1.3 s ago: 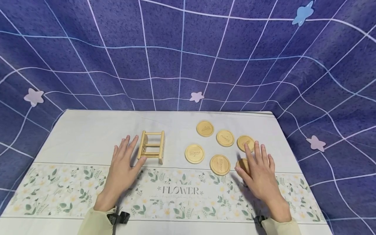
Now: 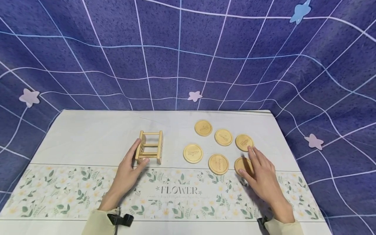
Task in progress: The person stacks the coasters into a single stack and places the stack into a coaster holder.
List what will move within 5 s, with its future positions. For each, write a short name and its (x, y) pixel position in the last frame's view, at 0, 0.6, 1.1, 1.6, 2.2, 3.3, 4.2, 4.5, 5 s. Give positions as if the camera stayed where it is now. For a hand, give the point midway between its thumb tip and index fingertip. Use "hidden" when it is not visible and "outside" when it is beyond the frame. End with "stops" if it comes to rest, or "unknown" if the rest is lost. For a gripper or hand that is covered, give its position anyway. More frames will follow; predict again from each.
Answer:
right hand: (240, 159) (238, 162) (238, 163) (239, 165) (239, 166) (238, 168) (235, 166) (233, 165) (229, 164)

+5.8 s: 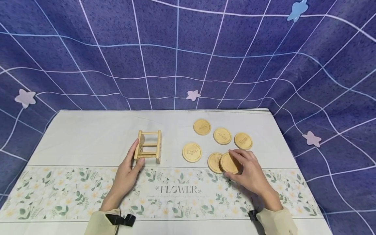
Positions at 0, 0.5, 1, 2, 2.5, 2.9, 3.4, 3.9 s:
round wooden coaster: (230, 163) (226, 162) (223, 162) (219, 161) stops
right hand: (223, 162) (219, 162) (216, 161) (212, 160) stops

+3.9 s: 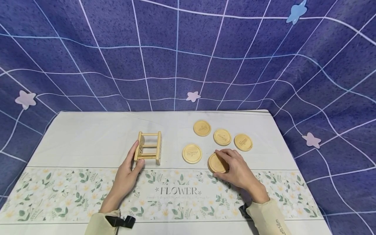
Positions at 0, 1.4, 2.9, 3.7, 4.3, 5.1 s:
right hand: (211, 162) (210, 160) (203, 155) (198, 154) (194, 153) (191, 153)

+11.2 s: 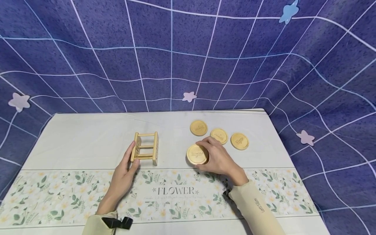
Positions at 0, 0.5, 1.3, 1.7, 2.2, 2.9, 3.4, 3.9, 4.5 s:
round wooden coaster: (197, 154) (200, 155) (207, 157) (210, 158) (213, 159) (216, 160) stops
right hand: (192, 155) (195, 156) (201, 158) (204, 158) (208, 159) (210, 159) stops

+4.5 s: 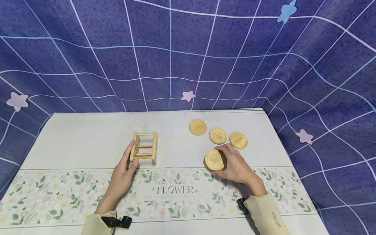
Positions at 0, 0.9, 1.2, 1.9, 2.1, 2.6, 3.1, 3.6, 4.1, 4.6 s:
right hand: (209, 160) (212, 155) (215, 152) (225, 144) (227, 143) (230, 143) (233, 143) (234, 140) stops

